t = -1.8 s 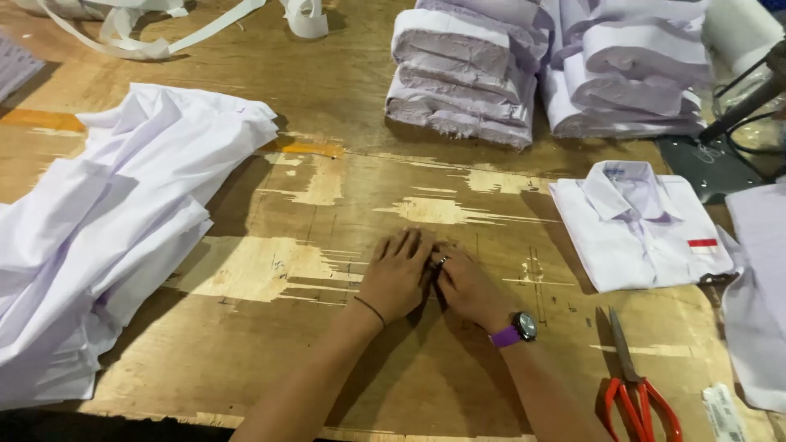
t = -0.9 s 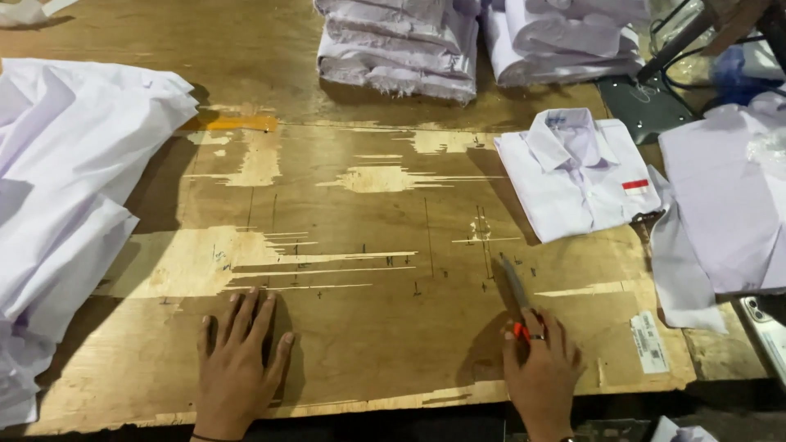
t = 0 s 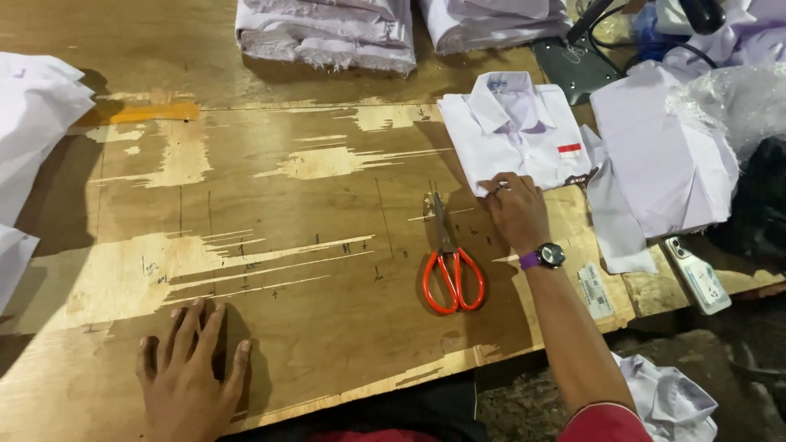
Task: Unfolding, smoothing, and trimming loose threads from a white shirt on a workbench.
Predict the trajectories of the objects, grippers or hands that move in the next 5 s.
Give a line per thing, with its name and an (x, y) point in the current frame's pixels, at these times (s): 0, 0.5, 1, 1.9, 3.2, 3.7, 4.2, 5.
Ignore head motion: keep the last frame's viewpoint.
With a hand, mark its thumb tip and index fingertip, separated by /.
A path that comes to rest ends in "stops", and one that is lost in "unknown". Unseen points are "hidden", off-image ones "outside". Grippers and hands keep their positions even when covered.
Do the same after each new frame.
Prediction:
white short-sleeved shirt with badge: (27, 141) (27, 141) (27, 141) outside (309, 192) (366, 307) (357, 325) (361, 328)
red-handled scissors: (447, 254) (443, 254) (407, 262) hidden hidden hidden hidden (497, 259)
left hand: (247, 349)/(222, 305) (247, 352)/(218, 299) (195, 386)/(150, 347) outside (162, 293)/(152, 279) outside/(357, 416) outside/(332, 389) (288, 231)/(279, 229)
right hand: (492, 194)/(483, 185) (427, 293)/(432, 256) (340, 311)/(343, 280) outside unknown

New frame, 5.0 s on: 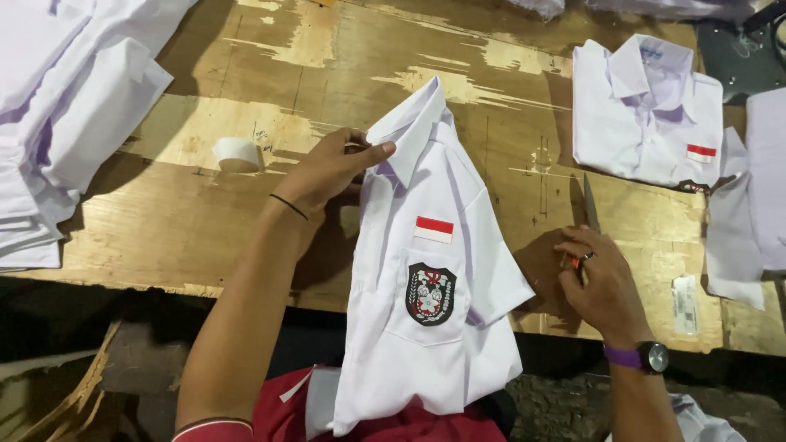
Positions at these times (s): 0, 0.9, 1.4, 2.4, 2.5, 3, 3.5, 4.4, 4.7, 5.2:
white short-sleeved shirt with badge: (424, 264) (422, 262) (437, 263) (427, 265) (416, 264) (401, 245) (410, 236) (412, 197) (411, 214) (423, 224)
red-handled scissors: (589, 239) (608, 238) stops
left hand: (387, 142)/(369, 144) (353, 106)/(353, 98) (445, 159)/(459, 125) (348, 132)/(330, 138) (339, 131)/(337, 132) (310, 109)/(329, 99) (376, 87)/(355, 94) (337, 116)/(321, 70) (270, 337)/(250, 335) (274, 336)/(275, 310)
right hand: (566, 263)/(555, 245) (466, 162)/(481, 144) (484, 153)/(471, 121) (542, 149)/(533, 153) (521, 150)/(508, 151) (486, 127)/(494, 112) (492, 116)/(509, 127) (520, 145)/(527, 125) (417, 375)/(437, 328) (560, 330)/(557, 299)

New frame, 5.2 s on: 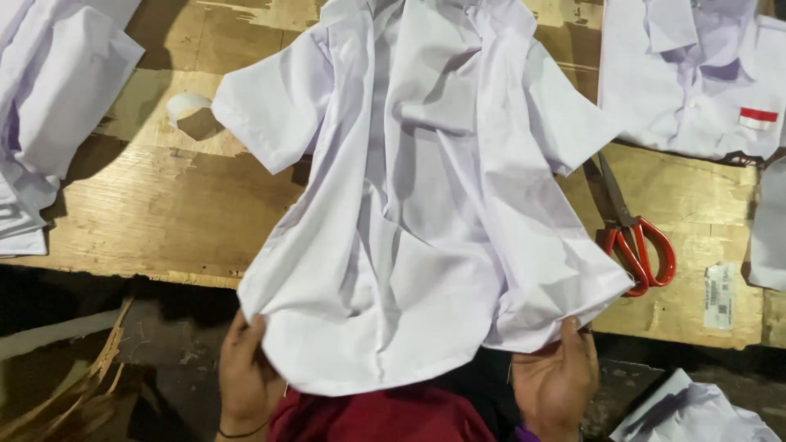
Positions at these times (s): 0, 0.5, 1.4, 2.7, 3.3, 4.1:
white short-sleeved shirt with badge: (418, 203) (410, 202) (390, 198) (408, 201) (409, 190) (419, 186)
left hand: (264, 318)/(267, 291) (252, 322)/(242, 300) (85, 308)/(129, 261) (204, 355)/(195, 359) (400, 396)/(413, 367) outside
right hand: (567, 321)/(567, 285) (607, 328)/(603, 297) (639, 314)/(642, 297) (616, 381)/(635, 354) (435, 409)/(415, 350) (506, 18)/(526, 25)

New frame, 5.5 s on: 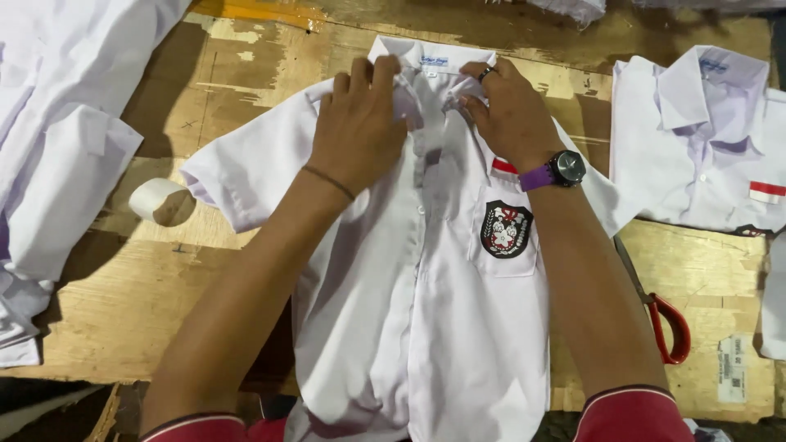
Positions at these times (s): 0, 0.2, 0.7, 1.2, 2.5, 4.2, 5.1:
white short-sleeved shirt with badge: (420, 246) (421, 249) (419, 250) (419, 259) (429, 264) (423, 265) (427, 285)
left hand: (385, 122)/(395, 77) (388, 334)/(379, 307) (385, 409)/(386, 386) (419, 428)/(408, 392) outside/(419, 395) outside/(435, 440) outside/(341, 435)
right hand: (465, 98)/(464, 72) (485, 142)/(490, 97) (505, 112)/(491, 93) (472, 127)/(463, 106) (479, 159)/(471, 150) (436, 121)/(450, 122) (565, 110)/(562, 102)

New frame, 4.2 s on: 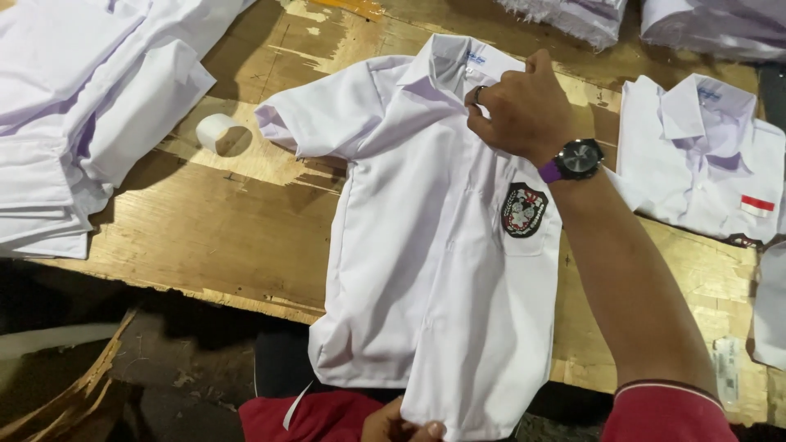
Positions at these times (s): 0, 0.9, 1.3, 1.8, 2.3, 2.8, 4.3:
white short-sleeved shirt with badge: (445, 233) (453, 235) (452, 233) (459, 223) (456, 234) (458, 233) (465, 232)
left hand: (439, 425)/(435, 413) (341, 407)/(356, 367) (304, 79)/(268, 61) (295, 88)/(284, 38) (288, 76)/(255, 19) (265, 78)/(287, 38) (314, 257)/(328, 230)
right hand: (472, 103)/(482, 109) (584, 104)/(581, 99) (599, 159)/(599, 168) (649, 144)/(646, 146) (659, 156)/(666, 156) (652, 193)/(669, 188) (578, 158)/(585, 138)

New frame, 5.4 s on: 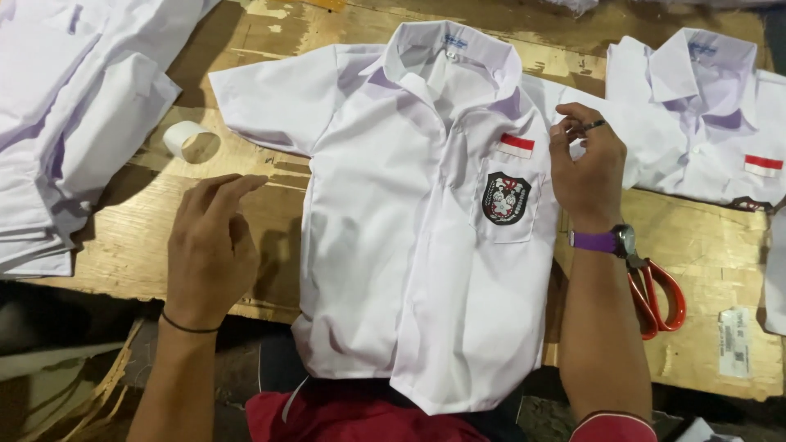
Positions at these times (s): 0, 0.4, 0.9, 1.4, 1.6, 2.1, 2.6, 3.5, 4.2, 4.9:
white short-sleeved shirt with badge: (427, 221) (432, 223) (432, 215) (432, 211) (428, 214) (428, 217) (438, 217) (424, 205) (425, 211) (429, 200)
left hand: (230, 219)/(263, 181) (412, 150)/(421, 129) (323, 80)/(334, 67) (247, 61)/(248, 60) (240, 60)/(209, 47) (227, 55)/(206, 42) (253, 84)/(236, 83) (245, 70)/(249, 76) (370, 84)/(353, 44) (387, 11)/(395, 2)
right hand: (559, 129)/(559, 111) (536, 134)/(532, 130) (593, 128)/(591, 115) (636, 125)/(652, 138) (646, 125)/(676, 125) (637, 163)/(650, 180) (647, 130)/(641, 136) (637, 126)/(660, 95) (539, 87)/(545, 96) (496, 37)/(489, 26)

